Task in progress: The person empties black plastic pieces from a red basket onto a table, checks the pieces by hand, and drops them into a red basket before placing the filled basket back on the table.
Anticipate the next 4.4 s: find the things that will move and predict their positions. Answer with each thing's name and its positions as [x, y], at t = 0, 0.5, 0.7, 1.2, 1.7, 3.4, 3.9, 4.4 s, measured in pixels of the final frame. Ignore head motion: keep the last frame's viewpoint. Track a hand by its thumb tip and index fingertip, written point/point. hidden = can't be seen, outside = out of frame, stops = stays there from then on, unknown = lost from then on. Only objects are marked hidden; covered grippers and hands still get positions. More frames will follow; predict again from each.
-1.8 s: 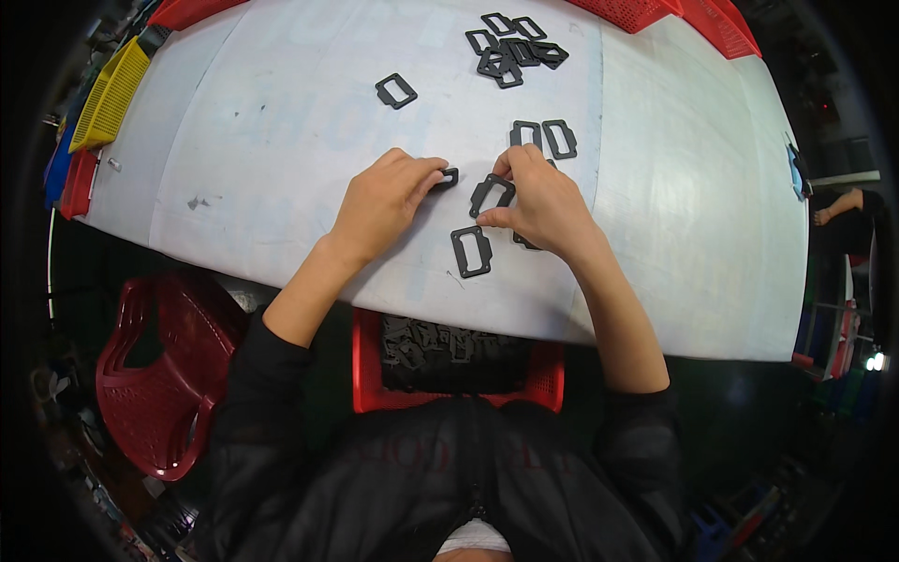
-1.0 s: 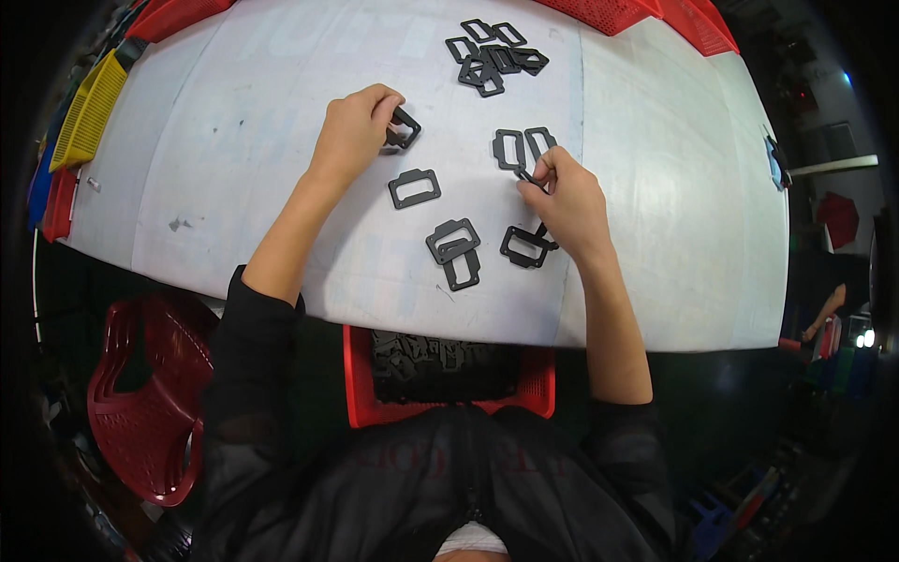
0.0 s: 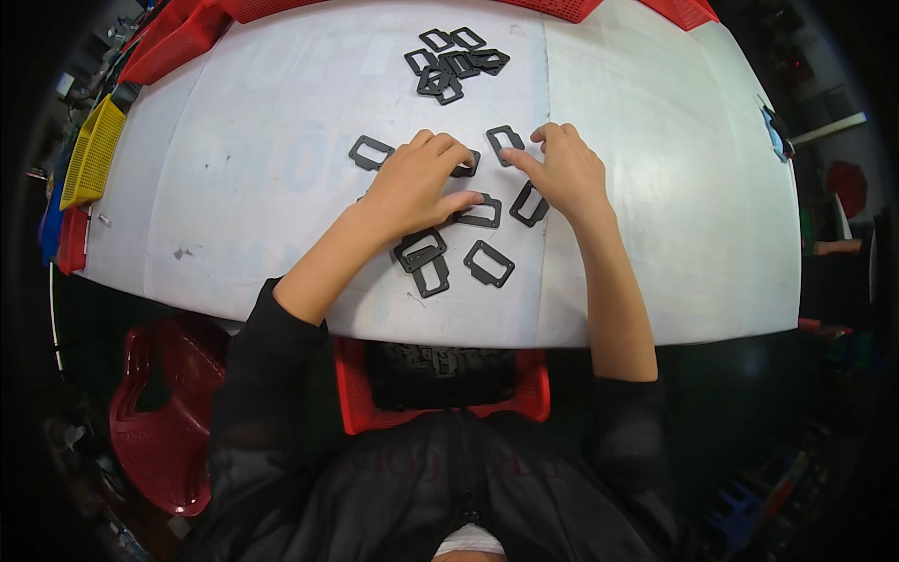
black plastic frame: [420, 249] [420, 249] [425, 299] hidden hidden hidden hidden hidden
black plastic frame: [430, 275] [430, 275] [438, 317] hidden hidden hidden hidden hidden
black plastic frame: [506, 145] [455, 161] [440, 215] hidden hidden hidden hidden hidden
black plastic frame: [489, 263] [489, 263] [473, 319] hidden hidden hidden hidden hidden
black plastic frame: [479, 211] [478, 209] [459, 257] hidden hidden hidden hidden hidden
black plastic frame: [448, 90] [448, 90] [448, 90] [442, 91] [437, 91] [413, 129] stops
black plastic frame: [421, 62] [421, 62] [421, 62] [421, 62] [421, 62] [419, 46] [401, 112] [401, 112]
black plastic frame: [490, 59] [490, 59] [490, 59] [481, 58] [500, 143] stops
black plastic frame: hidden hidden hidden hidden [488, 64] [485, 129] stops
black plastic frame: hidden hidden hidden hidden [447, 64] [451, 62] [455, 92] [455, 92]
black plastic frame: [468, 39] [468, 39] [468, 39] [468, 39] [468, 39] [468, 39] [472, 32] [505, 68]
black plastic frame: [437, 41] [437, 41] [437, 41] [437, 41] [437, 41] [437, 41] [437, 41] [409, 63]
left hand: [459, 185]/[457, 163] [428, 196]/[437, 152] [426, 285]/[435, 234] [446, 90]/[433, 69] [442, 108]/[429, 90] [430, 58]/[420, 35] [418, 48]/[411, 38] [413, 43]/[411, 36]
right hand: [507, 159]/[535, 146] [463, 215]/[479, 159] [448, 314]/[453, 250] [487, 69]/[484, 49] [471, 77]/[480, 71] [445, 86]/[465, 69] [472, 50]/[482, 36] [494, 75]/[497, 54]

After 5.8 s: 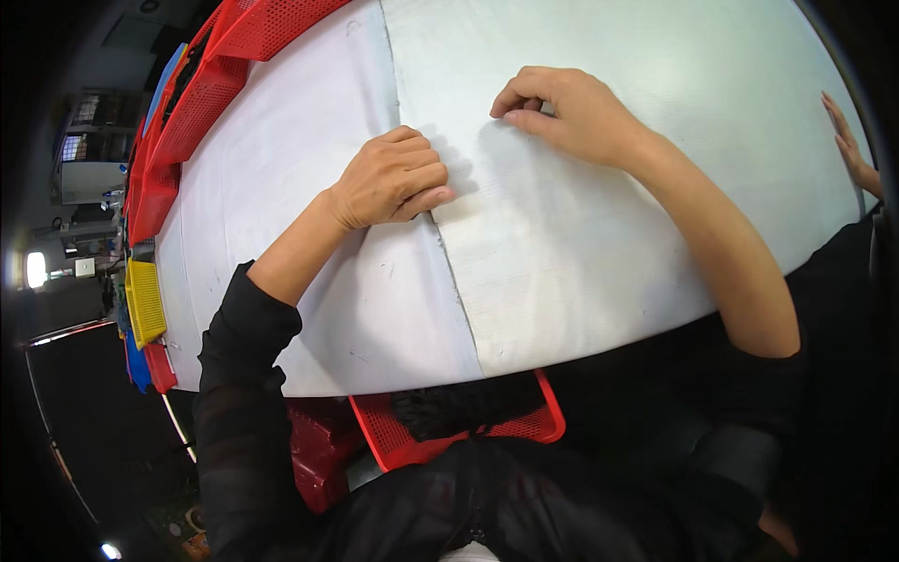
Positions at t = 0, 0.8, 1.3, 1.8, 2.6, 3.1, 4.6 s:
red plastic basket: [458, 419] [458, 419] [458, 419] [458, 419] [458, 419] [479, 369] [449, 381]
black plastic buckle: hidden hidden hidden hidden [580, 76] [391, 280] hidden
white table cover sheet: [309, 218] [297, 220] [294, 226] [270, 249] [304, 237] stops
left hand: [452, 192]/[417, 189] [400, 189]/[367, 194] [394, 186]/[374, 194] [365, 146]/[340, 149] [430, 289]/[437, 230] [389, 408]/[367, 375] [408, 455]/[385, 420]
right hand: [515, 113]/[509, 110] [373, 149]/[369, 135] [409, 131]/[387, 122] [556, 103]/[556, 54] [586, 75]/[577, 51] [402, 272]/[397, 250] [207, 360]/[216, 332]

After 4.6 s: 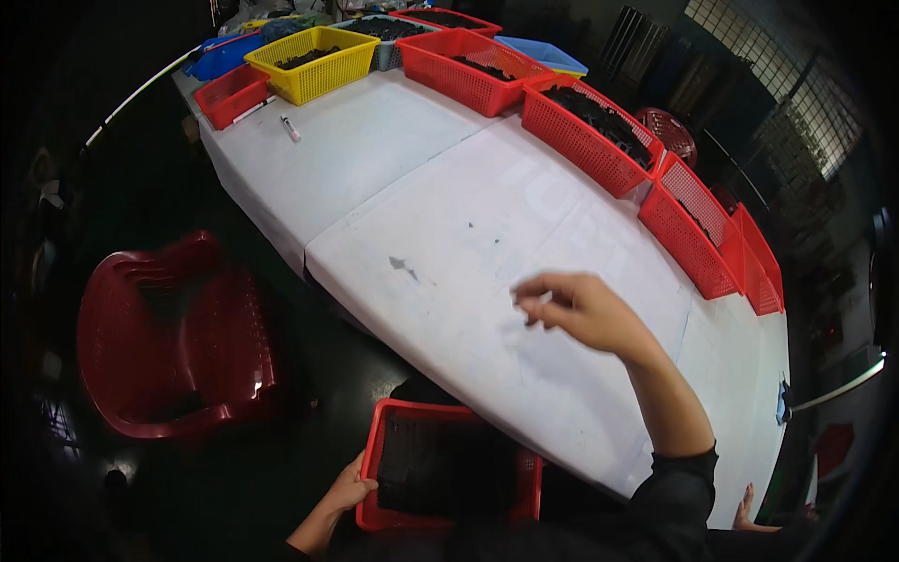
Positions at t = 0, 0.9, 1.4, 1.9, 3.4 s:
red plastic basket: [449, 466] [366, 448] [646, 283] [717, 239] [779, 335]
left hand: [370, 489]/[375, 445] [265, 476]/[261, 429] [582, 263]/[587, 259] [676, 166]/[683, 184] [650, 228]/[644, 228]
right hand: [520, 311]/[522, 300] [516, 469]/[511, 414] [762, 352]/[739, 327] [775, 276]/[763, 266] [783, 335]/[788, 338]

